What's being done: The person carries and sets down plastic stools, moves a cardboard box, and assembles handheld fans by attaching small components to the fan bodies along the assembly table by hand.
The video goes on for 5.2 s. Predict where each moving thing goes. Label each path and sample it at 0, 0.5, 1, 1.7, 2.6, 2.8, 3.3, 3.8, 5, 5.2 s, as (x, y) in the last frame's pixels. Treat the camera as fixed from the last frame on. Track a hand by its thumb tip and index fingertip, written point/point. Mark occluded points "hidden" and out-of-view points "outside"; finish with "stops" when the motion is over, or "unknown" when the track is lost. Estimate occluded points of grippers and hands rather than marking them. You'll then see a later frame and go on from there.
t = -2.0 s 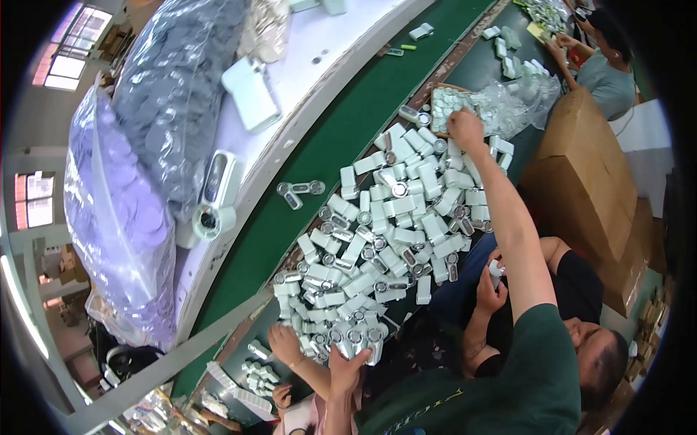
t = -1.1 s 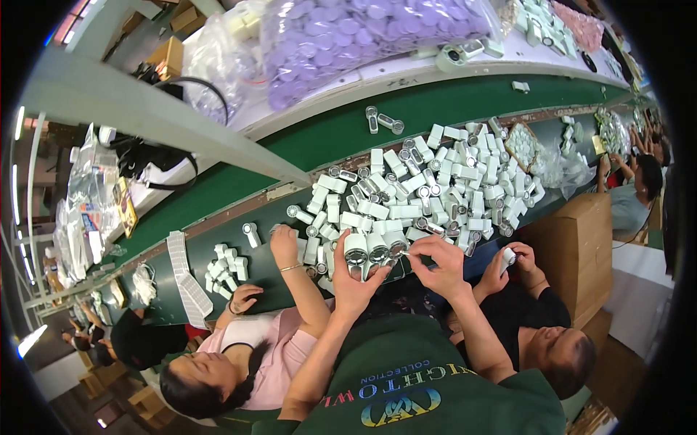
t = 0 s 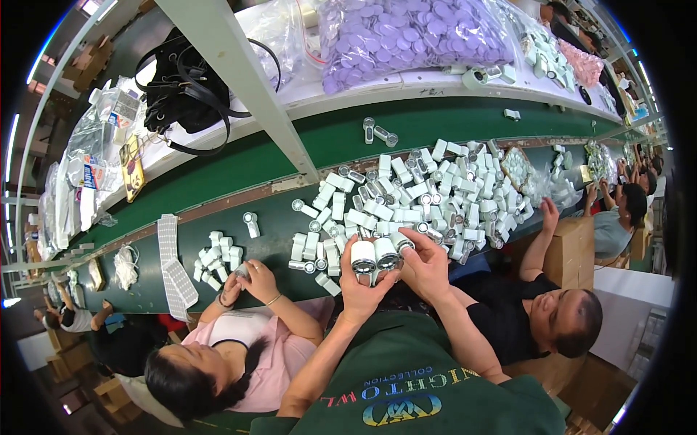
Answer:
bunch of three mint handheld fans: (382, 253) (368, 260) (375, 269) (394, 243) (368, 259) (369, 262) (375, 258) (386, 258) (391, 256) (382, 252)
left hand: (394, 272)/(354, 237) (380, 279)/(352, 248) (385, 284)/(368, 259) (406, 258)/(386, 237) (378, 273)/(345, 238) (376, 274)/(343, 240) (386, 279)/(357, 239) (394, 276)/(377, 243) (401, 269)/(376, 237) (392, 267)/(364, 236)
right hand: (403, 252)/(401, 231) (398, 255)/(392, 248) (501, 180)/(501, 180) (500, 173)/(499, 171) (376, 265)/(382, 258) (374, 265)/(384, 250) (379, 263)/(381, 244) (455, 218)/(454, 214) (503, 168)/(502, 168) (443, 193)/(440, 191)

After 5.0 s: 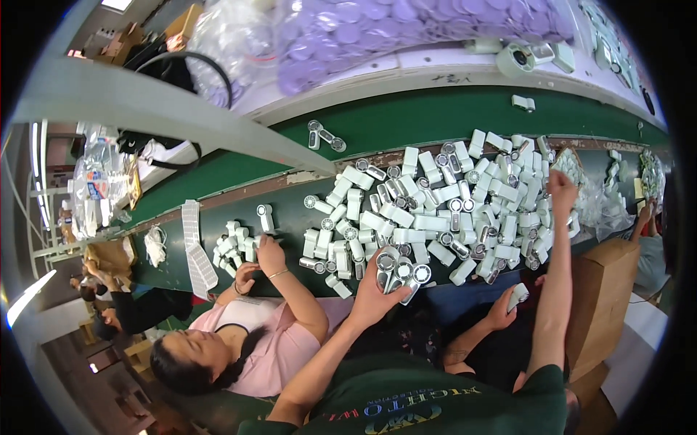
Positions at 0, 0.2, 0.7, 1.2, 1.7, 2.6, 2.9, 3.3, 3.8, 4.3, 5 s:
bunch of three mint handheld fans: (401, 273) (385, 272) (340, 287) (341, 292) (356, 299) (346, 254) (291, 202) (292, 198) (291, 205) (274, 213) (274, 213)
pair of mint handheld fans: (325, 136) (325, 136) (325, 136) (325, 136) (325, 136) (325, 136) (325, 136) (325, 136) (325, 136) (291, 154) (299, 150)
left hand: (409, 290)/(388, 249) (398, 287)/(373, 247) (377, 294)/(347, 253) (375, 302)/(350, 259) (384, 311)/(362, 261) (378, 273)/(351, 227) (322, 205)/(286, 188) (308, 203)/(280, 193) (309, 209)/(277, 198) (286, 171)/(261, 163) (286, 163)/(275, 151)
right hand: (552, 174)/(551, 174) (475, 203)/(472, 199) (370, 286)/(367, 283) (369, 282)/(366, 254) (380, 286)/(378, 262) (386, 241)/(385, 224) (397, 247)/(395, 238) (394, 271)/(392, 265) (391, 268)/(388, 264) (403, 277)/(402, 274) (392, 273)/(392, 267)

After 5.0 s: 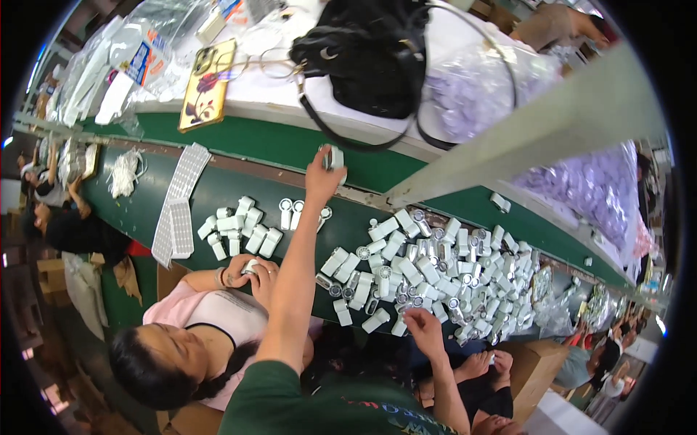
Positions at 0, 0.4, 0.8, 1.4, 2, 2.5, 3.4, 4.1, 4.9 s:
pair of mint handheld fans: (333, 159) (447, 338) (498, 393) (501, 396) (476, 407) (512, 421) (622, 352) (539, 312) (538, 339)
left hand: (343, 174)/(331, 153) (396, 324)/(417, 294) (418, 316)/(421, 299) (422, 325)/(427, 285) (425, 329)/(427, 286) (422, 333)/(426, 288) (439, 304)/(435, 271) (428, 312)/(421, 285) (424, 329)/(416, 300)
right hand: (406, 318)/(406, 312) (409, 301)/(408, 287) (421, 332)/(419, 319) (436, 332)/(433, 318) (440, 330)/(433, 316) (439, 339)/(433, 321) (437, 324)/(441, 307) (525, 274)/(525, 273) (517, 286)/(515, 283)

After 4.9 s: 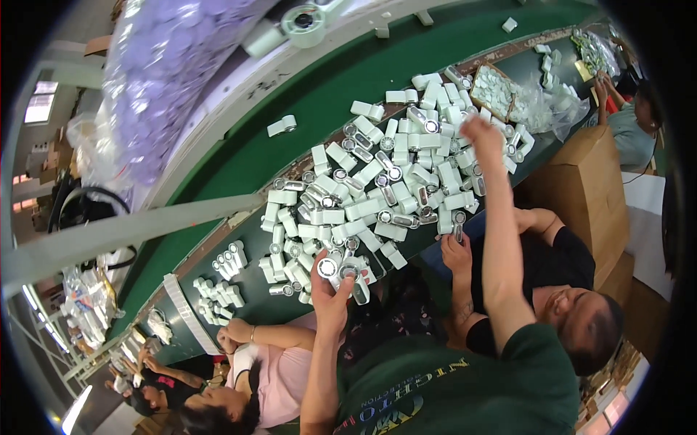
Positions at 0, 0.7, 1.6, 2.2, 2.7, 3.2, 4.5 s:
pair of mint handheld fans: (343, 273) (335, 331) (344, 341) (352, 334) (363, 328) (345, 329) (341, 342)
left hand: (354, 277)/(332, 253) (338, 335)/(325, 308) (359, 346)/(333, 321) (365, 349)/(341, 322) (371, 348)/(352, 318) (356, 351)/(329, 325) (344, 351)/(331, 322)
right hand: (474, 126)/(471, 124) (357, 324)/(357, 320) (360, 347)/(362, 345) (368, 338)/(366, 327) (380, 331)/(376, 318) (367, 328)/(361, 314) (363, 330)/(359, 326)

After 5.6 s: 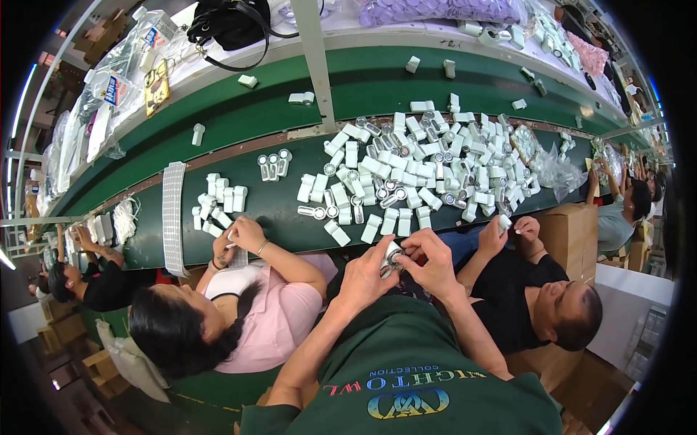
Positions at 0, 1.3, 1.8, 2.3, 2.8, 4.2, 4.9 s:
pair of mint handheld fans: (391, 257) (341, 267) (359, 267) (364, 239) (296, 151) (287, 164) hidden
mint handheld fan: (413, 64) (413, 64) (413, 64) (413, 64) (413, 64) (335, 83) (416, 137)
mint handheld fan: (449, 69) (449, 69) (449, 69) (449, 69) (449, 69) (385, 97) (448, 128)
left hand: (395, 271)/(391, 236) (356, 277)/(345, 249) (376, 277)/(365, 251) (370, 254)/(356, 233) (307, 160)/(291, 154) (296, 127)/(294, 105) (409, 163)/(408, 136)
right hand: (400, 258)/(405, 245) (368, 257)/(362, 254) (364, 256)/(362, 250) (363, 234)/(364, 228) (372, 219)/(371, 214) (372, 118)/(377, 109) (444, 148)/(452, 140)

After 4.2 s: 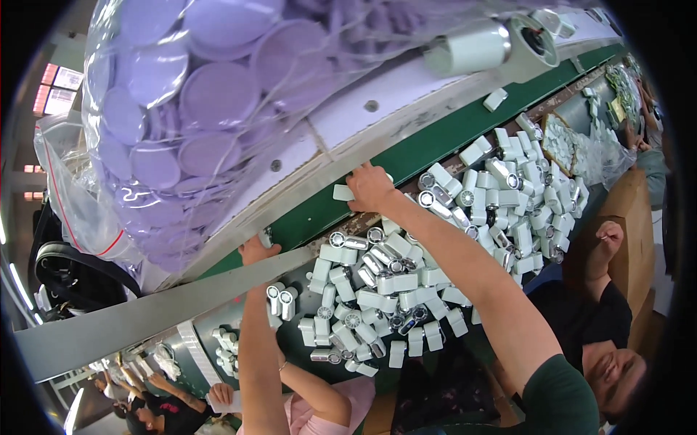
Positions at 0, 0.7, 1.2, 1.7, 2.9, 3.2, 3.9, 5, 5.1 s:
mint handheld fan: (265, 239) (413, 263) (420, 256) (410, 271) (226, 278) (224, 228) (341, 282) (373, 314) (378, 313)
mint handheld fan: (351, 191) (458, 201) (447, 254) (454, 247) (454, 278) (449, 282) (459, 273) (409, 309) (394, 309)
left hand: (271, 248)/(256, 225) (417, 284)/(404, 248) (448, 270)/(423, 228) (429, 282)/(406, 249) (202, 353)/(143, 376) (206, 310)/(126, 303) (348, 388)/(290, 310) (365, 373)/(331, 333) (368, 364)/(341, 335)
right hand: (352, 204)/(354, 185) (460, 215)/(469, 197) (447, 261)/(439, 243) (456, 257)/(445, 235) (457, 320)/(455, 276) (457, 326)/(452, 282) (474, 315)/(464, 268) (403, 365)/(396, 317) (377, 369)/(377, 325)

